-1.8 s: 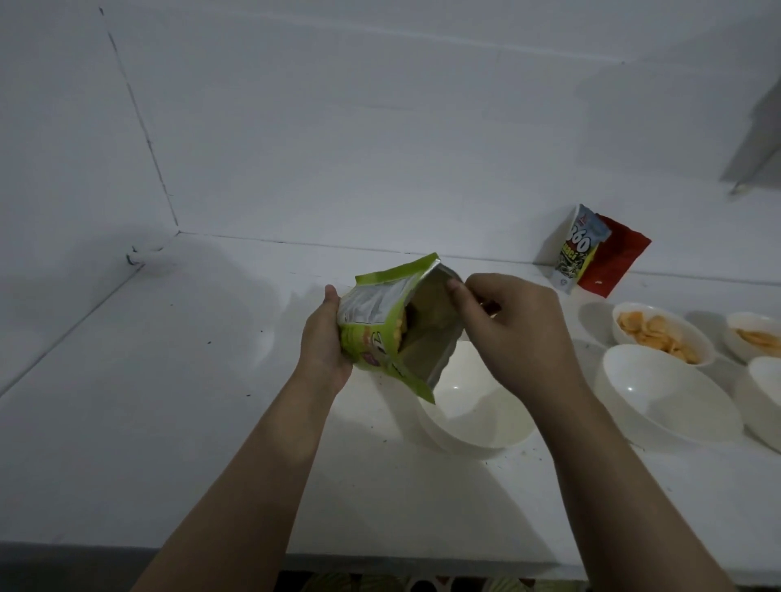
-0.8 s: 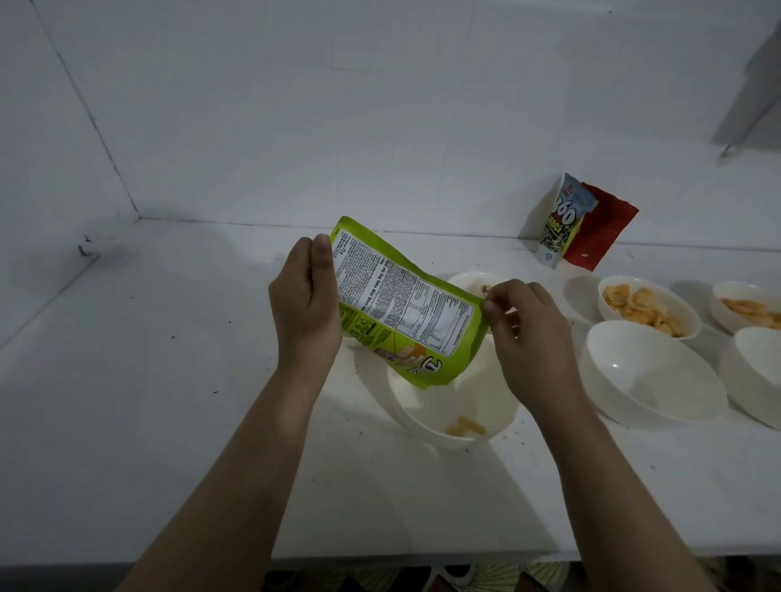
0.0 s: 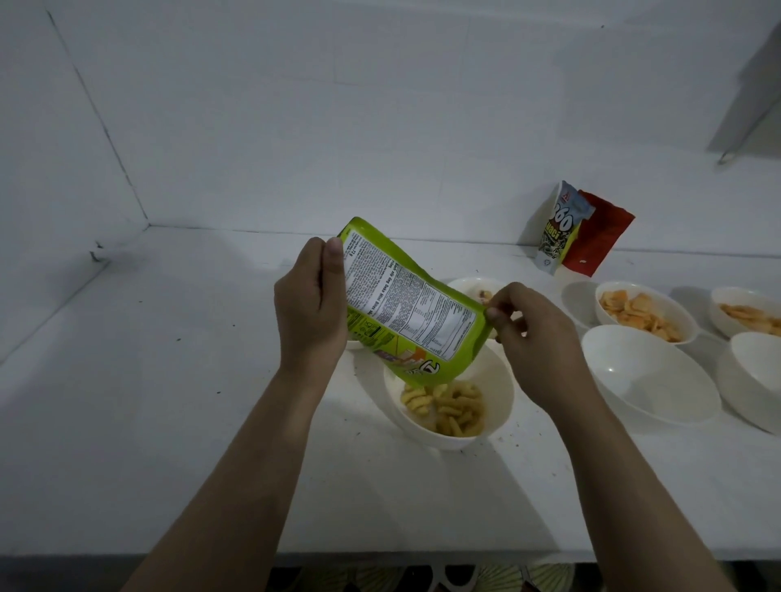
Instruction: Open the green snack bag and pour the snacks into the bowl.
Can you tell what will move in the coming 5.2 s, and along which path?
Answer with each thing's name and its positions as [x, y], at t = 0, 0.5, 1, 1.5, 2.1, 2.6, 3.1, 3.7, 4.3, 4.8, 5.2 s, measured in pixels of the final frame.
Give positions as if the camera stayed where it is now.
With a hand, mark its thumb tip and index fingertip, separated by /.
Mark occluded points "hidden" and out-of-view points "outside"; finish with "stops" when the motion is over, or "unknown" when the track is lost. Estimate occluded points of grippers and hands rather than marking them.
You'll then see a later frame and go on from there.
green snack bag: [410, 305] [410, 318] [443, 316] [461, 324] [475, 308] [488, 298] [434, 319] [542, 250] outside outside outside
left hand: [330, 241]/[333, 281] [352, 259]/[355, 294] [415, 290]/[383, 252] [449, 297]/[419, 270] [440, 297]/[427, 275] [433, 325]/[429, 303] [388, 269]/[399, 259] [431, 262]/[440, 269] outside outside outside
right hand: [494, 311]/[489, 317] [464, 311]/[442, 302] [492, 320]/[489, 287] [504, 294]/[495, 279] [509, 276]/[503, 268] [530, 269]/[523, 260] [443, 334]/[442, 321] [593, 322]/[600, 311] outside outside outside

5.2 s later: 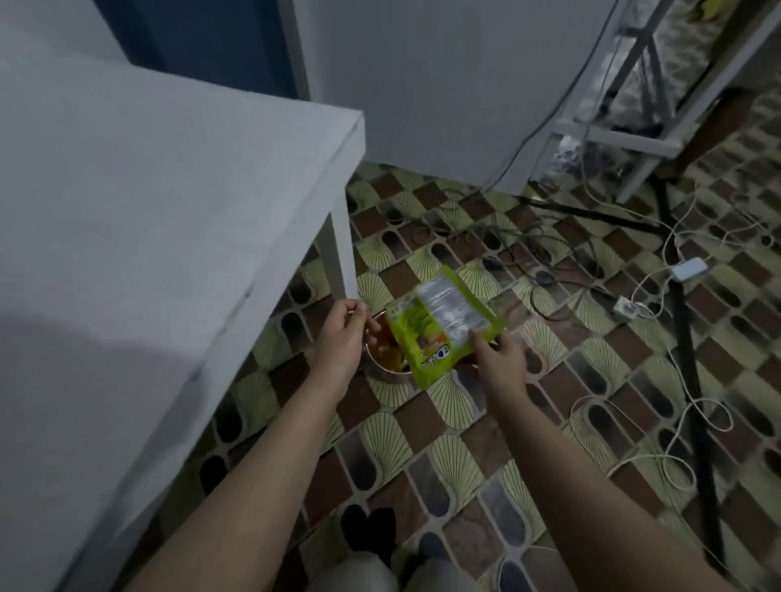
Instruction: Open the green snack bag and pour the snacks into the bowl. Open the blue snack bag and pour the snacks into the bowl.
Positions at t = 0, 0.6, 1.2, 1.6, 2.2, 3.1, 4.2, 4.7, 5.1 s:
green snack bag: [442, 326] [405, 355] [385, 331] hidden hidden hidden hidden hidden hidden
left hand: [361, 305]/[370, 314] [378, 335]/[381, 335] [305, 211]/[325, 207] unknown
right hand: [473, 331]/[470, 337] [422, 339]/[421, 338] [369, 203]/[353, 220] unknown

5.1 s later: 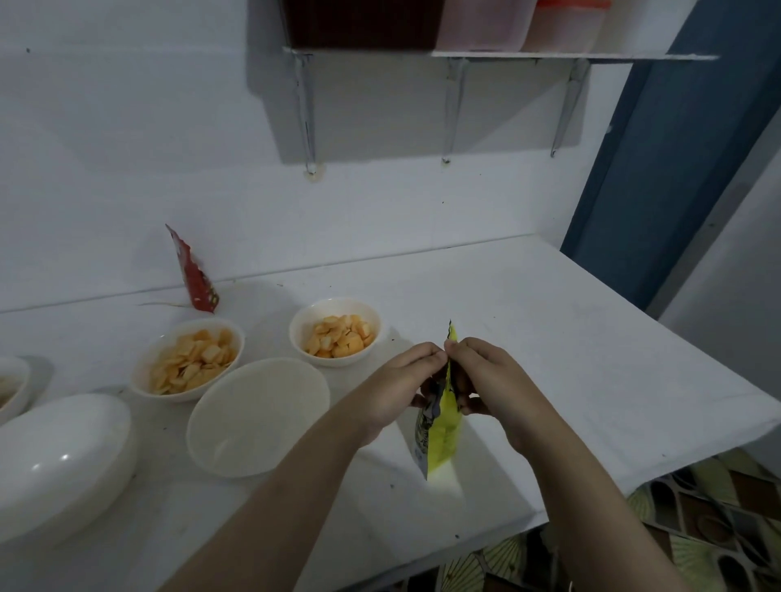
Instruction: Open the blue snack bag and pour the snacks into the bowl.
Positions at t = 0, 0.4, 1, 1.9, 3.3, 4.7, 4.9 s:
blue sunflower seed snack bag: [439, 413] [439, 409] [450, 395] [448, 379] [452, 360] [375, 299] [274, 293]
left hand: [446, 354]/[451, 378] [448, 345]/[433, 365] [455, 347]/[452, 367] [439, 335]/[426, 356] [448, 371]/[439, 356] [331, 295]/[343, 300] [229, 291]/[246, 294]
right hand: [447, 342]/[457, 372] [458, 363]/[467, 386] [468, 343]/[480, 369] [477, 337]/[478, 338] [495, 340]/[468, 329] [415, 266]/[417, 288] [277, 244]/[297, 286]

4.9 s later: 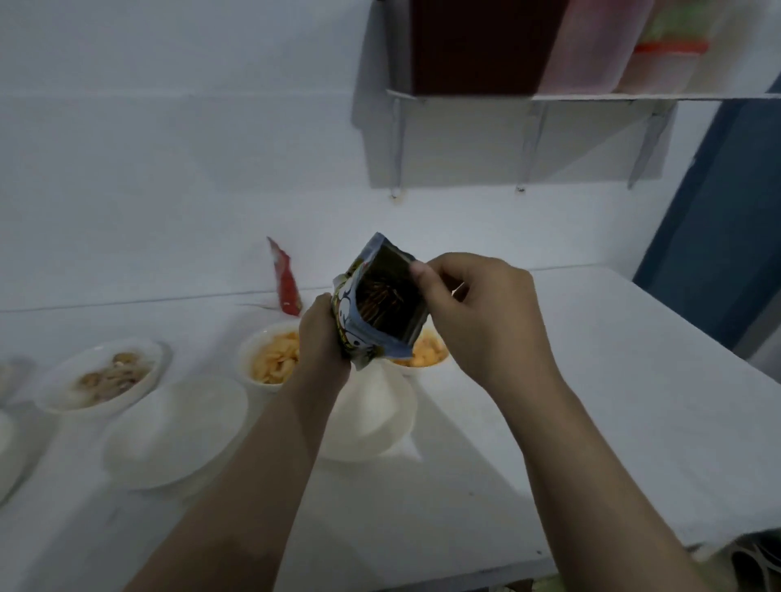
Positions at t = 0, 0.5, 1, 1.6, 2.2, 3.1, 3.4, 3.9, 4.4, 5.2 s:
blue sunflower seed snack bag: [378, 302] [89, 319] [66, 365] [83, 363] [78, 364] [78, 365] [84, 368] [86, 364] [87, 360] [93, 362]
left hand: [336, 297]/[352, 300] [77, 308]/[62, 325] [32, 342]/[26, 355] [16, 317]/[30, 339] [9, 308]/[18, 332] [12, 302]/[11, 330] [13, 301]/[10, 331] [12, 298]/[13, 327] [7, 290]/[8, 320] [8, 295]/[4, 325]
right hand: [416, 259]/[424, 294] [104, 309]/[121, 335] [80, 315]/[89, 320] [150, 333]/[139, 339] [150, 340]/[143, 348] [157, 353]/[146, 358] [162, 361]/[166, 360] [168, 357]/[171, 355] [175, 364]/[177, 359] [186, 368]/[192, 363]

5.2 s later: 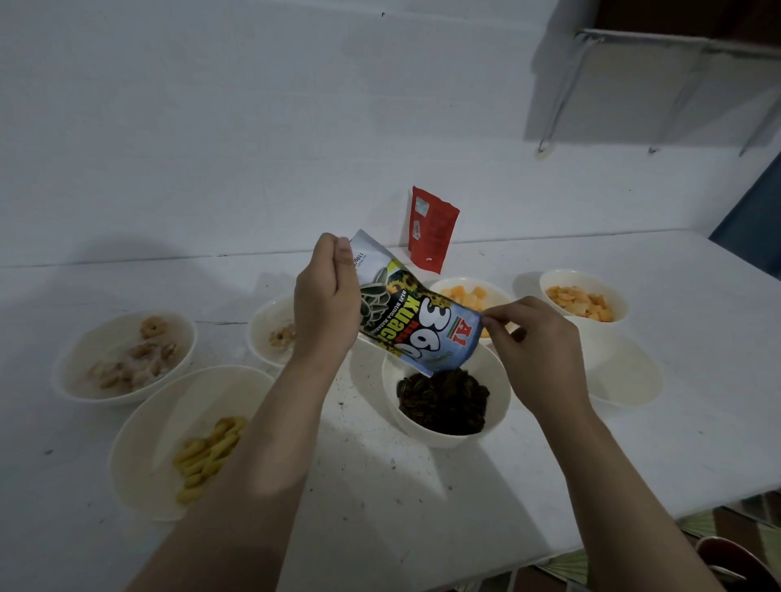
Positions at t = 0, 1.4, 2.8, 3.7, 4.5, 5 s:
blue sunflower seed snack bag: [412, 311] [433, 311] [456, 326] [476, 315] [426, 294] [475, 259]
left hand: [344, 237]/[351, 270] [387, 275]/[400, 277] [430, 264]/[442, 268] [432, 352]/[437, 338] [391, 239]/[409, 242] [412, 267]/[410, 258]
right hand: [489, 319]/[484, 314] [494, 328]/[476, 324] [476, 297]/[476, 281] [510, 270]/[504, 267] [442, 355]/[442, 350] [530, 309]/[526, 296]

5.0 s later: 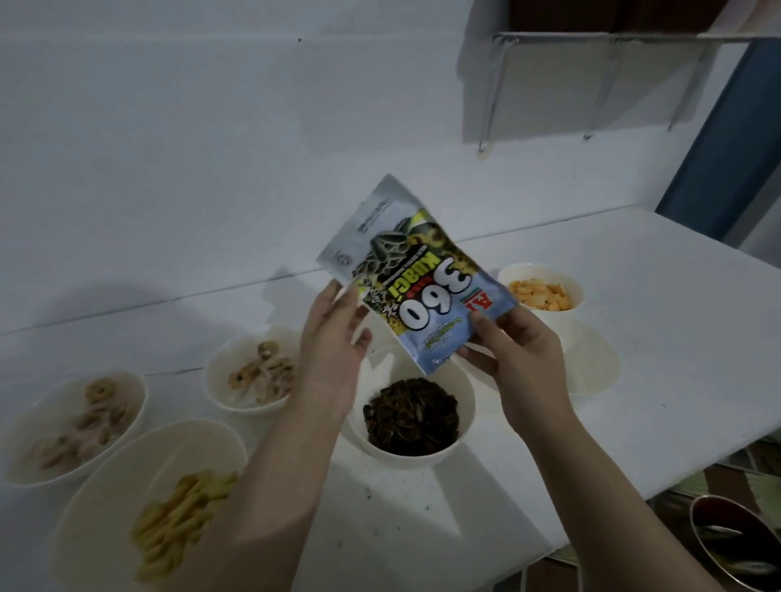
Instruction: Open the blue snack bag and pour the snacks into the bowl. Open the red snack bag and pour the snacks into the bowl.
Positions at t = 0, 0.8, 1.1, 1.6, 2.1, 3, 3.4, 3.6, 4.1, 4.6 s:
blue sunflower seed snack bag: [415, 276] outside outside outside [766, 562] outside hidden hidden hidden hidden
left hand: [356, 291]/[355, 281] outside outside outside [753, 517]/[753, 516] outside outside [664, 207]/[671, 200] [403, 207]/[387, 232] [398, 218]/[379, 217]
right hand: [477, 317]/[471, 304] outside outside outside outside outside outside [716, 200]/[707, 209] [498, 203]/[495, 220] [464, 214]/[472, 225]

